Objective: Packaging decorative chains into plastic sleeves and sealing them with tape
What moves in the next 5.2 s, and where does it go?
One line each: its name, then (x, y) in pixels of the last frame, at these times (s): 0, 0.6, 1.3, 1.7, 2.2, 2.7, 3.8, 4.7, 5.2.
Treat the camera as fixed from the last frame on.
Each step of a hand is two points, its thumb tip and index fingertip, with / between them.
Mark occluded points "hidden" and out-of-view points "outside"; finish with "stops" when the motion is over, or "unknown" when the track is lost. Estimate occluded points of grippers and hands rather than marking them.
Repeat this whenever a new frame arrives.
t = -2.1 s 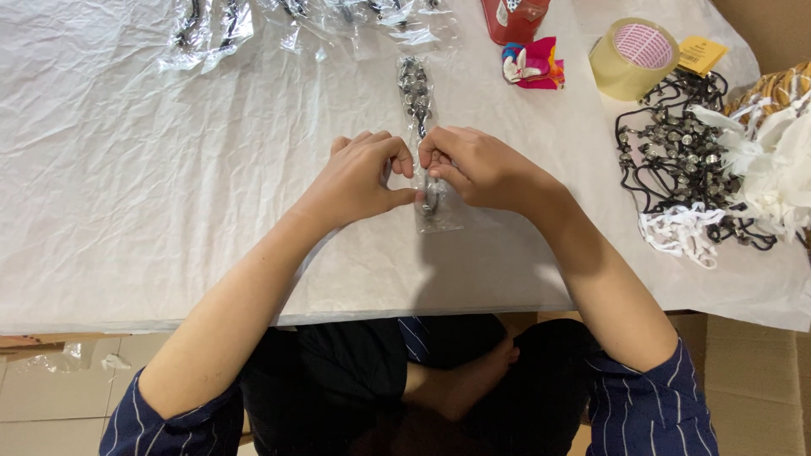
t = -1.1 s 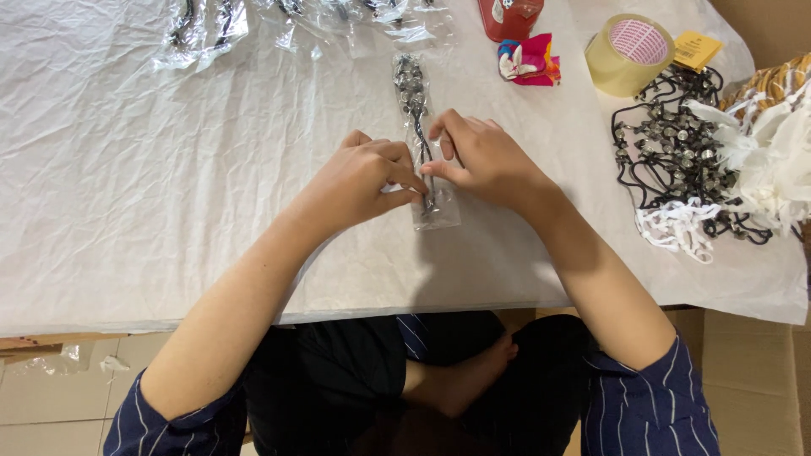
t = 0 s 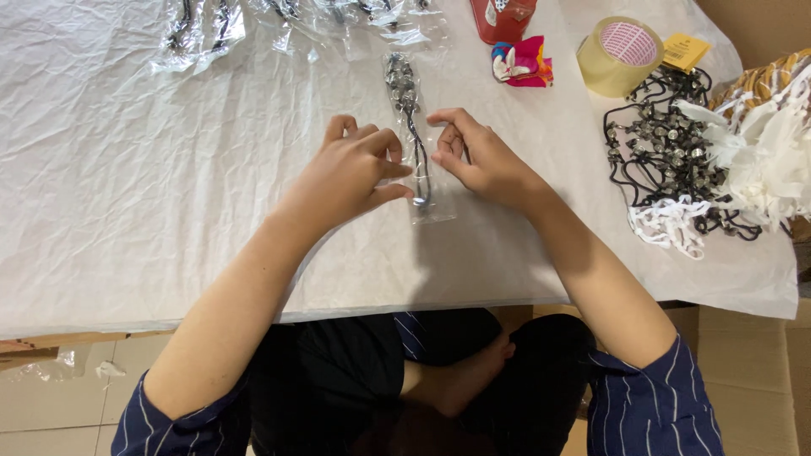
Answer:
black beaded chain in clear plastic sleeve: (412, 129) (416, 106) (356, 81) (381, 76) (455, 77) (435, 53) (60, 150) outside outside
left hand: (409, 196)/(406, 176) (397, 139)/(408, 145) (230, 52)/(244, 55) (282, 42)/(275, 47) (362, 118)/(355, 93) (308, 93)/(340, 48) outside/(14, 89) outside outside
right hand: (435, 158)/(427, 122) (473, 100)/(468, 82) (444, 130)/(442, 94) (470, 101)/(482, 73) (553, 29)/outside outside (395, 71)/(389, 68) (386, 90)/(379, 87) (385, 85)/(378, 81)

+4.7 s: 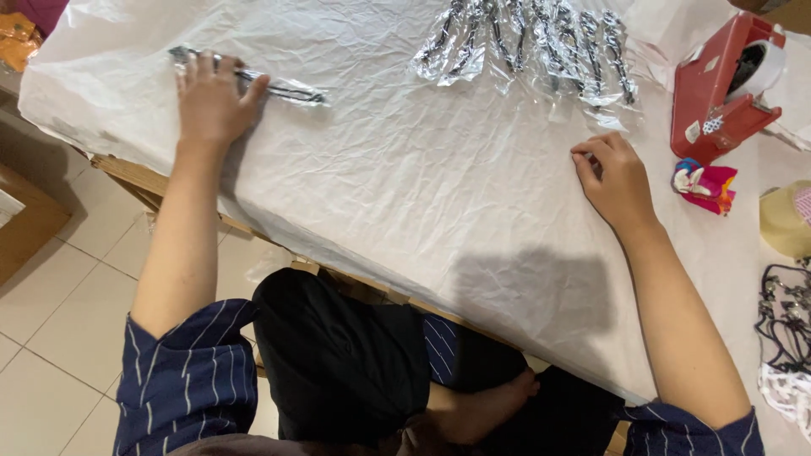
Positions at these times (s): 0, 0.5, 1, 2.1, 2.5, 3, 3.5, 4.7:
black beaded chain in clear plastic sleeve: (248, 79) (212, 76) (213, 73) (226, 72) stops
black beaded chain in clear plastic sleeve: (442, 32) (442, 32) (442, 32) (442, 32) outside (462, 134) (537, 143) (619, 172)
left hand: (271, 77)/(241, 61) (235, 76)/(180, 45) (224, 65)/(202, 46) (401, 101)/(416, 52) outside outside (543, 213)/(555, 211) (526, 285)/(521, 246)
right hand: (578, 156)/(573, 152) (579, 152)/(575, 147) (579, 150)/(575, 146) (577, 158)/(577, 152) (582, 153)/(580, 150) (578, 159)/(573, 157) (572, 162)/(571, 159) (700, 95)/(758, 49)

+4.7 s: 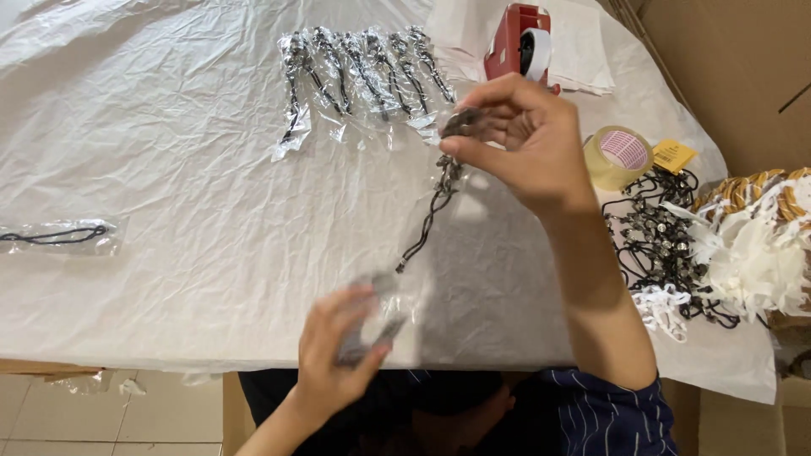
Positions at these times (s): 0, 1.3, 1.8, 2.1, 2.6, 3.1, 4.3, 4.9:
black beaded chain in clear plastic sleeve: (437, 203) (389, 225) (390, 225) (392, 225) (392, 219) stops
left hand: (387, 344)/(372, 310) (369, 311)/(388, 295) (379, 312)/(384, 296) (385, 315)/(381, 305) (390, 295)/(384, 303) (384, 290)/(373, 299) (398, 307)/(398, 288) (407, 314)/(406, 288)
right hand: (443, 150)/(463, 107) (406, 178)/(401, 173) (397, 324)/(391, 302) (401, 352)/(397, 306) (406, 292)/(407, 289) (408, 290)/(404, 259) (413, 278)/(409, 271) (458, 219)/(454, 220)

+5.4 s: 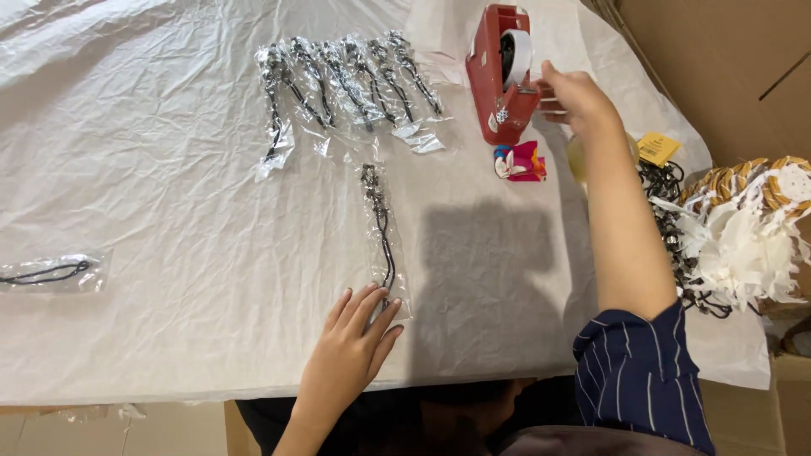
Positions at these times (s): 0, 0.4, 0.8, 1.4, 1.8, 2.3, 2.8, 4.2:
right hand: (543, 63)/(532, 86) (519, 83)/(523, 85) (525, 74)/(528, 78) (530, 78)/(530, 80) (531, 90)/(533, 92) (531, 88)/(534, 91) (533, 88)/(534, 91) (549, 97)/(532, 99)

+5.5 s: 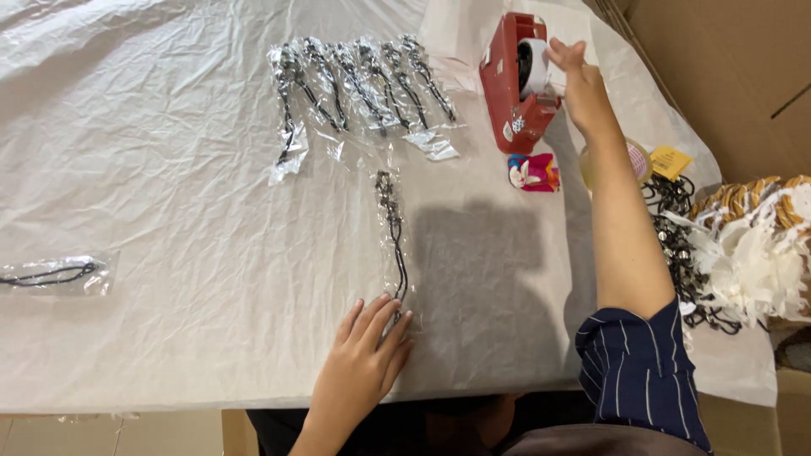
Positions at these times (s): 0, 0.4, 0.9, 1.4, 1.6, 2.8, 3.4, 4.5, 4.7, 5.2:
right hand: (580, 45)/(546, 42) (539, 36)/(541, 37) (539, 59)/(540, 41) (534, 71)/(540, 41) (531, 79)/(540, 41) (540, 57)/(537, 34) (548, 41)/(539, 35) (548, 70)/(542, 50) (559, 78)/(557, 81) (557, 95)/(561, 94)

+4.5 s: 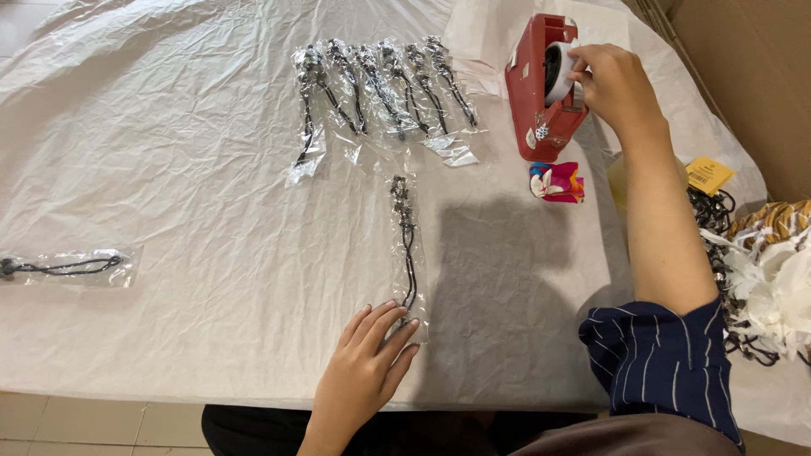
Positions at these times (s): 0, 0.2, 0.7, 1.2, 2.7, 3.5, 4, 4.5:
right hand: (575, 75)/(569, 54) (586, 84)/(583, 87) (583, 101)/(588, 100) (580, 105)/(583, 105) (562, 154)/(573, 144) (576, 100)/(573, 108) (573, 107)/(568, 115) (584, 103)/(576, 115)

